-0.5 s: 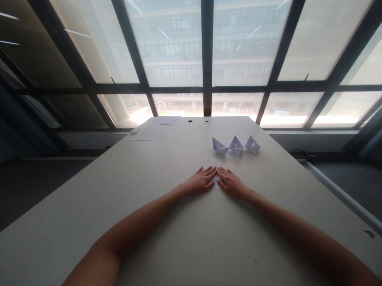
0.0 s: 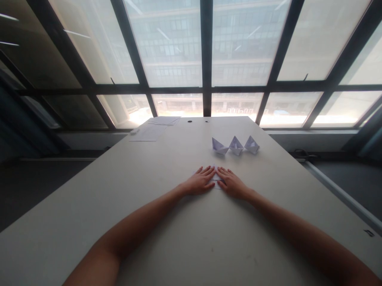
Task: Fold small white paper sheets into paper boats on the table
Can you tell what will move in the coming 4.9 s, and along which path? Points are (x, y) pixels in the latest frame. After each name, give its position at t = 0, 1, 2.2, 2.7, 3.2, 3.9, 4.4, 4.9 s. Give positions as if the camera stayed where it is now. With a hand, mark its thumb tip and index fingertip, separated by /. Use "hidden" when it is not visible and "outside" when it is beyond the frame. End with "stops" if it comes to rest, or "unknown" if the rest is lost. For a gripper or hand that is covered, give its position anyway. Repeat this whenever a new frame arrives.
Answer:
left hand: (215, 185)/(218, 170) (215, 188)/(219, 171) (205, 174)/(215, 170) (217, 185)/(219, 171) (217, 185)/(218, 171) (207, 174)/(202, 165) (207, 172)/(207, 167) (209, 175)/(209, 169)
right hand: (218, 182)/(215, 170) (219, 185)/(214, 171) (229, 176)/(217, 170) (217, 183)/(216, 171) (216, 182)/(217, 170) (223, 176)/(225, 168) (223, 175)/(224, 171) (223, 176)/(230, 172)

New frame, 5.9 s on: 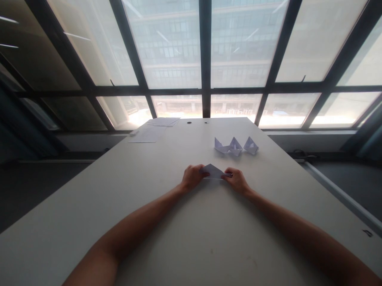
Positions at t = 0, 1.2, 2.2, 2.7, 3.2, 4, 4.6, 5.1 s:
right hand: (222, 176)/(224, 176) (226, 175)/(229, 174) (223, 177)/(227, 180) (224, 177)/(224, 180) (223, 184)/(220, 175) (227, 169)/(229, 167) (225, 171)/(225, 174) (226, 172)/(224, 173)

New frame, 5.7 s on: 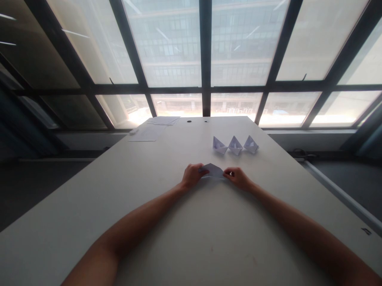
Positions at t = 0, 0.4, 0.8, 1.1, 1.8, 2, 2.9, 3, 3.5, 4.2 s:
partly folded white paper sheet: (213, 171) (213, 170) (215, 168) (216, 164) stops
left hand: (208, 171)/(205, 171) (210, 172)/(206, 172) (208, 170)/(207, 168) (205, 167)/(204, 160) (202, 162)/(199, 159) (202, 163)/(199, 158) (204, 161)/(204, 168) (206, 166)/(205, 166) (204, 164)/(203, 164) (203, 164)/(202, 162)
right hand: (224, 175)/(223, 177) (224, 174)/(224, 177) (226, 171)/(226, 175) (229, 168)/(230, 171) stops

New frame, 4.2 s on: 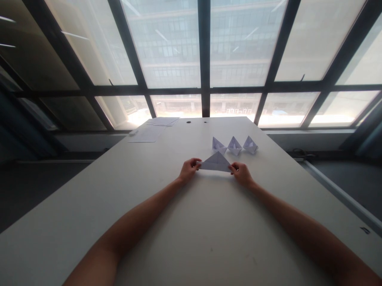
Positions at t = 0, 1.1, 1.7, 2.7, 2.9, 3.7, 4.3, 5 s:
partly folded white paper sheet: (216, 163) (217, 161) (217, 163) (216, 167) (215, 169) (216, 171) (211, 178) (209, 180)
left hand: (203, 164)/(202, 162) (203, 164)/(203, 160) (205, 166)/(206, 165) (205, 169)/(206, 171) (203, 169)/(205, 168) (213, 181)/(217, 174) (213, 181)/(216, 171) (211, 178)/(216, 171)
right hand: (229, 167)/(230, 171) (229, 165)/(231, 169) (229, 166)/(230, 170) (229, 168)/(230, 174) (229, 169)/(230, 175) (223, 177)/(224, 176) (215, 181)/(214, 171) (215, 182)/(215, 171)

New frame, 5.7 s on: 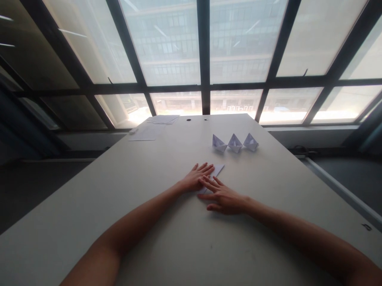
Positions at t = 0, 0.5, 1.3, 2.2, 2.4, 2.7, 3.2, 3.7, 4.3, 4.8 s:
partly folded white paper sheet: (209, 177) (210, 178) (208, 174) (211, 170) (211, 170) (212, 171) (213, 171) (214, 170) (214, 174) (215, 175)
left hand: (209, 182)/(214, 168) (211, 177)/(216, 169) (204, 165)/(205, 160) (213, 176)/(204, 162) (213, 177)/(205, 162) (210, 175)/(206, 164) (203, 172)/(207, 162) (206, 166)/(210, 159) (204, 172)/(212, 165) (211, 176)/(214, 168)
right hand: (207, 209)/(198, 196) (216, 175)/(218, 165) (222, 173)/(224, 165) (221, 174)/(224, 173) (220, 174)/(224, 173) (220, 174)/(225, 173) (221, 175)/(224, 172) (221, 173)/(221, 172) (225, 171)/(217, 169) (223, 178)/(216, 170)

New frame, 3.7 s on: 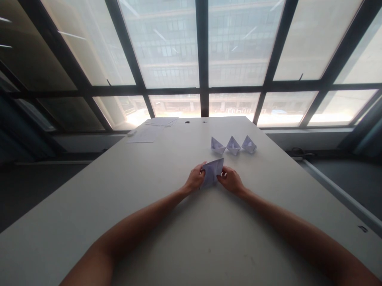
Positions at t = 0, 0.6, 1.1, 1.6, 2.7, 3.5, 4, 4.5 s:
partly folded white paper sheet: (212, 172) (212, 177) (213, 178) stops
left hand: (204, 169)/(208, 161) (202, 175)/(210, 168) (209, 178)/(212, 170) (210, 183)/(213, 170) (214, 186)/(214, 170) (216, 188)/(214, 170) (214, 184)/(214, 170) (213, 182)/(213, 169)
right hand: (220, 176)/(219, 175) (223, 174)/(215, 171) (221, 181)/(214, 172) (216, 183)/(213, 171) (218, 179)/(214, 169) (219, 177)/(216, 168) (216, 182)/(213, 170) (215, 183)/(213, 170)

